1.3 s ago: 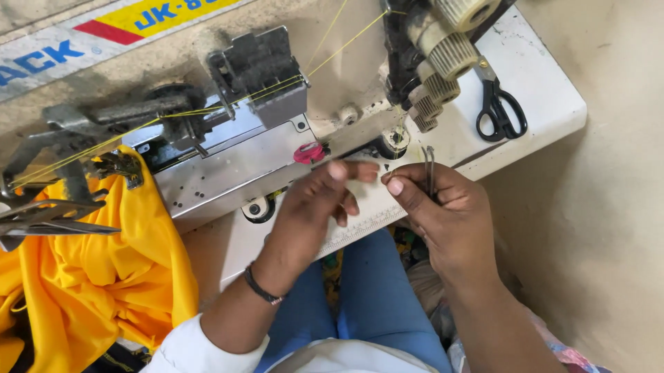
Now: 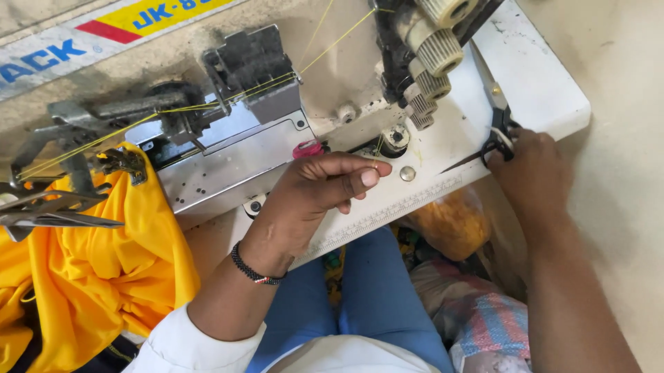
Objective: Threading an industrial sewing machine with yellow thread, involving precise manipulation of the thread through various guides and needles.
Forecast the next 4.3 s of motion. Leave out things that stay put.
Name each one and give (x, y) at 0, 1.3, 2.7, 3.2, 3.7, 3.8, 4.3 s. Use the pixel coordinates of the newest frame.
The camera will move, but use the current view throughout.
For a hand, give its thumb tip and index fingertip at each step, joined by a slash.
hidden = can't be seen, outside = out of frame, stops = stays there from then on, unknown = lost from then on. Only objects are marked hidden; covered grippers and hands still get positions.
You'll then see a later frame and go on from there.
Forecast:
black-handled scissors: (500, 114) (482, 205) (493, 94) stops
metal tweezers: hidden hidden (417, 155) (395, 170) (404, 164) (404, 163) (411, 161)
yellow thread: (377, 162) (358, 148) (374, 149) (388, 129) (380, 124) (383, 128) (380, 148)
left hand: (374, 177)/(386, 170) (365, 168)/(366, 168) (366, 165)/(369, 157) (378, 141)/(376, 131) (374, 129)/(368, 130) (373, 129)/(368, 133) (378, 148)/(371, 151)
right hand: (497, 154)/(511, 147) (464, 243)/(468, 237) (386, 145)/(386, 137) (389, 152)/(383, 145) (388, 135)/(388, 128) (389, 136)/(391, 127) (396, 137)/(387, 131)

